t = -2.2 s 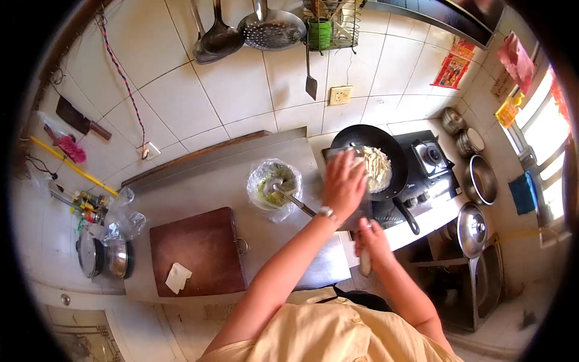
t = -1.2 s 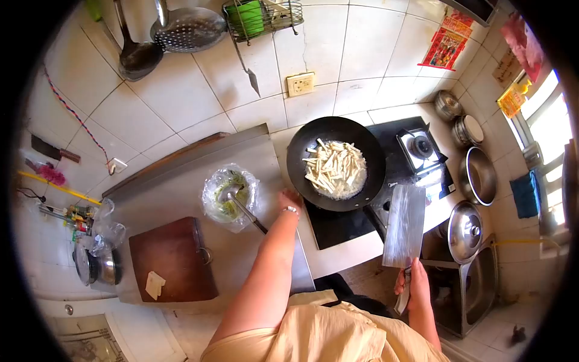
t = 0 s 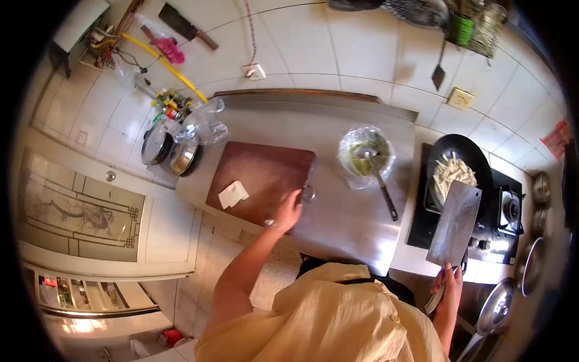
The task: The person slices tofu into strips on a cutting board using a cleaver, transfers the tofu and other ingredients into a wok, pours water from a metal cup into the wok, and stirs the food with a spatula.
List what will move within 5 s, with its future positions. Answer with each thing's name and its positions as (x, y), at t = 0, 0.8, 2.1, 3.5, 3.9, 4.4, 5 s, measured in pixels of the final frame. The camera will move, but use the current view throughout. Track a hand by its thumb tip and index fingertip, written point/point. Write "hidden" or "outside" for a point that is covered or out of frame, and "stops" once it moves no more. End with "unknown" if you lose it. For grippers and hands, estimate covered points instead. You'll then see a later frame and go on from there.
steel cleaver: (453, 229) (259, 180) (261, 178) (263, 186) (258, 172) (257, 181) (260, 177)
flat white tofu slab: (233, 194) (267, 192) (266, 196) (264, 198) (267, 197) stops
left hand: (291, 208)/(288, 193) (263, 201)/(258, 182) (262, 190)/(264, 184) (262, 194)/(264, 190) stops
right hand: (447, 263)/(446, 262) (271, 204)/(275, 202) (274, 196)/(277, 193) (270, 204)/(274, 204) (269, 194)/(274, 193) (268, 204)/(273, 204) (271, 197)/(273, 196)

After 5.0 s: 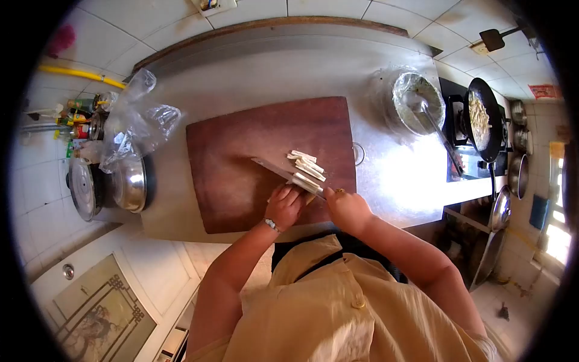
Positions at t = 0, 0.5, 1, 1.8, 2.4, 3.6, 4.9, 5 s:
steel cleaver: (292, 177) (303, 188) (307, 194) (305, 199) (276, 181) (290, 186) (300, 200) (304, 203)
flat white tofu slab: (305, 195) (305, 197) (300, 202) (299, 204) (300, 204) (304, 202) (299, 206) (299, 206)
right hand: (331, 202)/(332, 198) (338, 214)/(340, 209) (343, 216)/(345, 213) (347, 225)/(352, 223) (317, 202)/(318, 196) (323, 203)/(326, 198) (340, 229)/(346, 224) (341, 229)/(348, 224)

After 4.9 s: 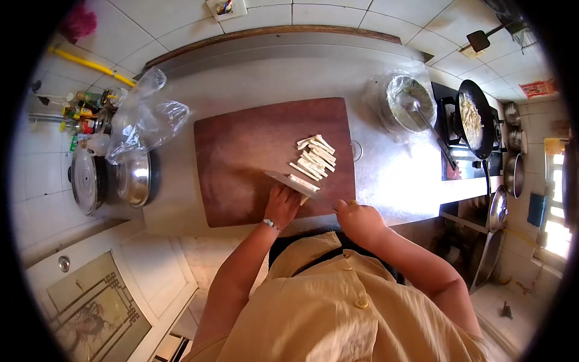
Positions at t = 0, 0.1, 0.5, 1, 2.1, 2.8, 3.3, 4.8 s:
steel cleaver: (303, 189) (307, 192) (286, 179) (303, 187) (288, 176) (286, 181) (296, 181) (365, 161)
left hand: (300, 197)/(300, 188) (299, 197)/(301, 189) (301, 199)/(301, 193) (298, 199)/(298, 189) (298, 199)/(298, 189) (297, 200)/(295, 194) (297, 200)/(296, 193) (305, 183)/(308, 153)
right hand: (342, 216)/(348, 212) (343, 216)/(349, 212) (322, 199)/(320, 192) (336, 208)/(338, 203) (324, 197)/(329, 191) (323, 199)/(321, 195) (331, 202)/(335, 197) (372, 183)/(372, 190)

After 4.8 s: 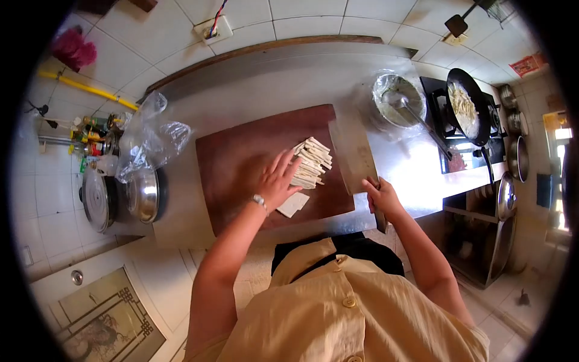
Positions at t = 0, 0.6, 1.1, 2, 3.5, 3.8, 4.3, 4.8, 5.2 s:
steel cleaver: (356, 161) (345, 177) (389, 170) (497, 174) (311, 154) stops
steel ladle with dark handle: (422, 124) (422, 124) (422, 124) (422, 124) (415, 116) (440, 115) (498, 135) (490, 130) (481, 139)
flat white tofu slab: (293, 204) (293, 204) (293, 204) hidden (293, 199) (274, 207) stops
bunch of tofu strips: (310, 162) (328, 161) (362, 137) (463, 107) (463, 107) (463, 107) (463, 107) (463, 107) hidden
single tofu strip: hidden hidden hidden hidden hidden (292, 190) (339, 163) (557, 222) hidden
left hand: (300, 187)/(299, 159) (323, 177)/(332, 152) (381, 154)/(395, 126) (445, 74)/(440, 60) (302, 208)/(280, 191) (284, 211)/(260, 198) (345, 165)/(343, 162) unknown
right hand: (364, 181)/(366, 188) (352, 196)/(351, 204) (416, 183)/(406, 189) (504, 195)/(499, 199) (428, 142)/(431, 127) (455, 139)/(457, 127) (497, 146)/(494, 149) (494, 146)/(491, 149) (490, 157)/(491, 159)

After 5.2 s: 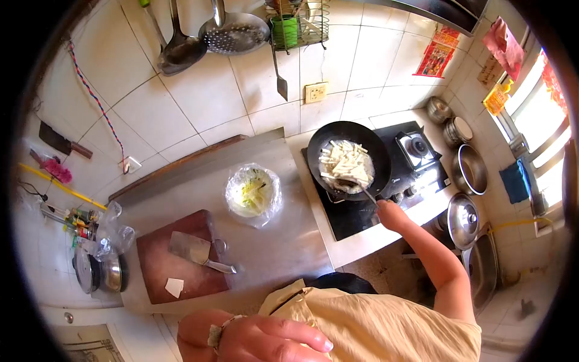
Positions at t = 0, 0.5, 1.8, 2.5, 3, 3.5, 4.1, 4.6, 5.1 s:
steel ladle with dark handle: (364, 191) (371, 157) (389, 170) (369, 193) (378, 170) (360, 164) (369, 171) (360, 200) (380, 209)
left hand: outside outside (323, 256)/(324, 254) (324, 242)/(320, 234) outside outside/(360, 361) outside outside unknown
right hand: (378, 207)/(383, 208) (376, 170)/(378, 176) (390, 187)/(387, 184) (388, 212)/(385, 202) (386, 184)/(384, 182) (376, 182)/(375, 174) (381, 207)/(382, 197) (364, 224)/(372, 210) (434, 285)/(445, 276)

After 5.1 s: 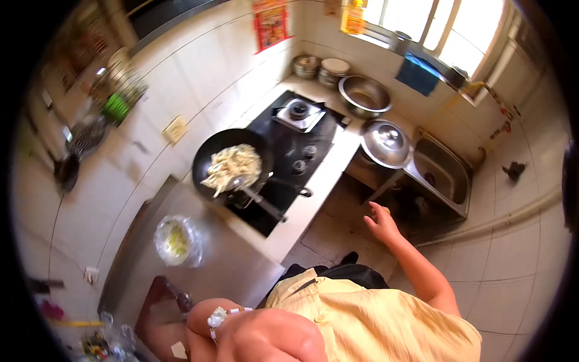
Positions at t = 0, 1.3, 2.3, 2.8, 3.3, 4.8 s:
metal cup: (399, 43) (394, 44) (457, 151) (455, 147) (348, 116) (336, 44)
left hand: outside (403, 46)/(402, 49) (461, 148)/(457, 151) (460, 143)/(457, 147) (348, 129)/(348, 136) (342, 35)/(344, 38)
right hand: (370, 223)/(376, 207) (461, 171)/(460, 173) (458, 160)/(456, 160) (460, 158)/(457, 162) (444, 176)/(441, 182) (436, 151)/(434, 153)

